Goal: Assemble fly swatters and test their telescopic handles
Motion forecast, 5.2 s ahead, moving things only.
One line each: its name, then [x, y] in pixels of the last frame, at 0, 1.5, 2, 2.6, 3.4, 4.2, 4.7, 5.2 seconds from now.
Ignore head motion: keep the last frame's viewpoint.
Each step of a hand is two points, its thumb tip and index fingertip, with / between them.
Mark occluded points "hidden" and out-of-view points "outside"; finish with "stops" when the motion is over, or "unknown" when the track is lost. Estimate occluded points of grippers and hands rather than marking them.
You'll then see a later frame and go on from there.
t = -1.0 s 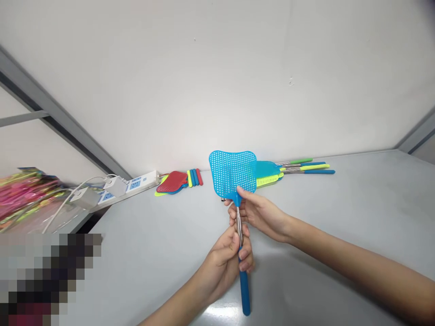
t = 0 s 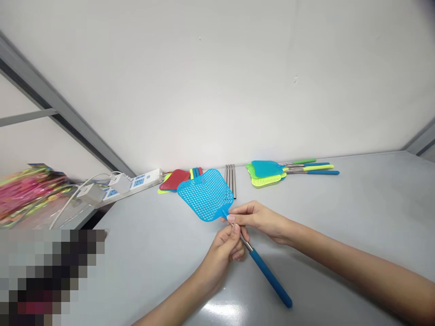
blue telescopic fly swatter: [232, 224] [230, 226] [231, 225] [230, 221] [224, 218] [221, 216] [225, 221] [225, 223]
left hand: [239, 224]/[248, 244] [230, 218]/[228, 234] [232, 214]/[226, 235] [232, 211]/[233, 234] [227, 209]/[217, 229] [216, 207]/[209, 227] [219, 208]/[220, 229] [225, 214]/[226, 234]
right hand: [228, 217]/[238, 233] [230, 224]/[238, 239] [231, 224]/[240, 238] [235, 221]/[240, 234] [239, 218]/[243, 234] [241, 221]/[246, 237] [235, 228]/[245, 241] [233, 227]/[245, 242]

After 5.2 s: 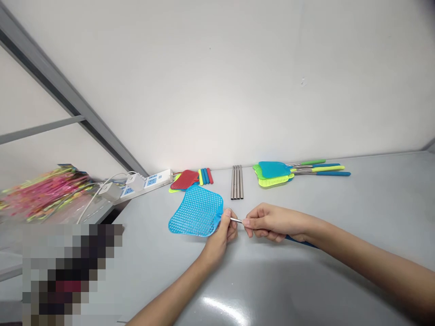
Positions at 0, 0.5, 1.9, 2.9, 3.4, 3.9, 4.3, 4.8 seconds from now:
blue telescopic fly swatter: [233, 219] [234, 232] [236, 218] [232, 209] [239, 215] [233, 226] [233, 225] [233, 220]
left hand: [233, 210]/[235, 230] [246, 222]/[242, 248] [235, 209]/[223, 230] [226, 201]/[218, 219] [244, 222]/[241, 245] [250, 233]/[247, 240] [247, 228]/[247, 235] [242, 223]/[240, 229]
right hand: [241, 223]/[253, 238] [244, 235]/[259, 249] [268, 218]/[282, 226] [272, 210]/[279, 225] [266, 217]/[273, 232] [258, 231]/[271, 244] [269, 231]/[282, 243] [276, 228]/[293, 237]

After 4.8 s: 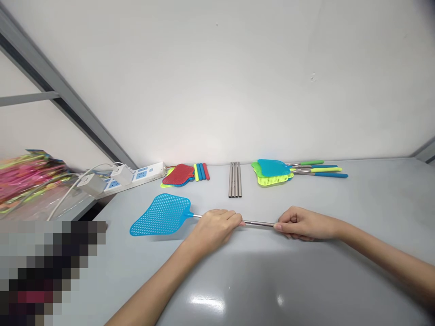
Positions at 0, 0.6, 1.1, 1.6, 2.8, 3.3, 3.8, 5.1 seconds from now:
blue telescopic fly swatter: [231, 220] [239, 216] [243, 212] [245, 205] [266, 211] [275, 214] [289, 224] [294, 220]
left hand: [241, 224]/[238, 229] [232, 217]/[229, 222] [218, 208]/[215, 215] [200, 201]/[199, 208] [207, 203]/[204, 209] [225, 211]/[222, 215] [242, 223]/[237, 227] [238, 216]/[234, 222]
right hand: [277, 229]/[294, 239] [298, 225]/[311, 237] [320, 219]/[334, 234] [352, 216]/[373, 231] unknown

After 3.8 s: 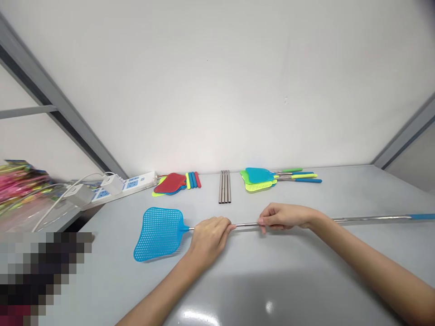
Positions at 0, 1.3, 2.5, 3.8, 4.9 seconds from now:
blue telescopic fly swatter: [272, 224] [276, 220] [278, 199] [274, 219] [277, 229]
left hand: [231, 226]/[227, 230] [228, 220]/[224, 226] [217, 213]/[217, 220] [222, 227]/[217, 238] [230, 235]/[227, 245]
right hand: [260, 223]/[267, 236] [273, 219]/[277, 231] [262, 218]/[262, 234] [266, 212]/[274, 241] [261, 220]/[265, 255]

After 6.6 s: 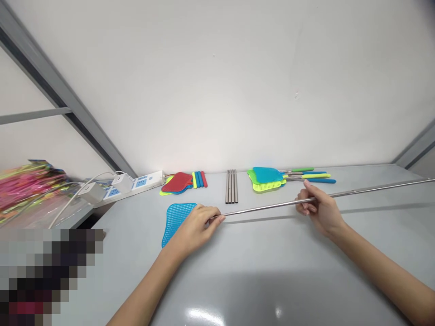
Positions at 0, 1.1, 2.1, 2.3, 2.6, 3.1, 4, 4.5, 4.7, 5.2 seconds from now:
blue telescopic fly swatter: [289, 204] [286, 217] [283, 226] [285, 228] [292, 232] [293, 230] [305, 198] [289, 200] [285, 198] [281, 204]
left hand: [223, 217]/[220, 226] [231, 230]/[222, 247] [234, 236]/[225, 252] [234, 237]/[225, 254] [241, 244]/[232, 260] [247, 241]/[238, 257] [216, 206]/[212, 188] [214, 203]/[217, 206] [208, 199]/[213, 202] [203, 196]/[207, 201]
right hand: [305, 182]/[312, 206] [317, 196]/[329, 206] [310, 206]/[322, 216] [309, 207]/[321, 218] [306, 212]/[317, 224] [296, 212]/[309, 224] [340, 188]/[353, 188] [332, 187]/[348, 186] unknown

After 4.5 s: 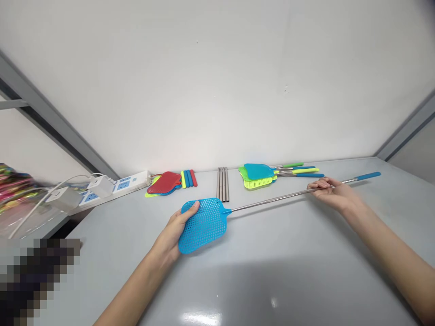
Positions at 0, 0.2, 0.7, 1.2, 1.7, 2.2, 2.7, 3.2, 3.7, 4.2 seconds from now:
blue telescopic fly swatter: [280, 197] [276, 195] [272, 201] [270, 207] [265, 208] [263, 212] [262, 217] [260, 217] [257, 222] [254, 229]
left hand: [203, 204]/[207, 207] [197, 200]/[202, 203] [191, 198]/[196, 202] [201, 209]/[204, 213] [198, 210]/[201, 211] [206, 213]/[208, 215] [214, 216]/[215, 218] [215, 217]/[215, 221] [219, 218]/[218, 221] [226, 220]/[226, 225]

